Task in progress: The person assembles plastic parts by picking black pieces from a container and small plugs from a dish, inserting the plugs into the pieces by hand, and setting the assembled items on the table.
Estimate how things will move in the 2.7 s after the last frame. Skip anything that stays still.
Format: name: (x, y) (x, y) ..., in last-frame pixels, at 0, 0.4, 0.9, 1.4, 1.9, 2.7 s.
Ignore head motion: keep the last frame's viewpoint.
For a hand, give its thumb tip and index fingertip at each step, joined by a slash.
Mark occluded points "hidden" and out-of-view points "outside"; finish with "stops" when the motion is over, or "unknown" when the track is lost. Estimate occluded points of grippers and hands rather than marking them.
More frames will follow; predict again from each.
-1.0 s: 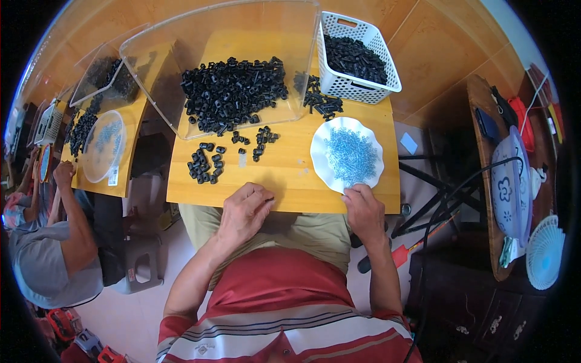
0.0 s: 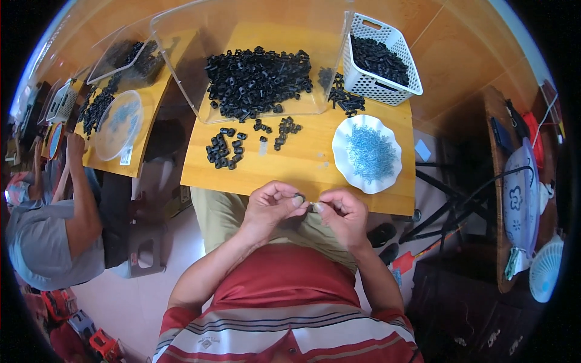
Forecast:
black plastic cap piece: (300, 198) (299, 204) (295, 206) (290, 208) (279, 200) (278, 195)
left hand: (295, 199)/(297, 190) (294, 205)/(296, 196) (292, 208)/(293, 202) (290, 213)/(290, 201) (281, 206)/(280, 196) (279, 199)/(274, 191)
right hand: (318, 207)/(321, 199) (308, 208)/(311, 200) (301, 206)/(303, 203) (269, 144)/(271, 137) (265, 146)/(272, 145) (282, 196)/(281, 191)

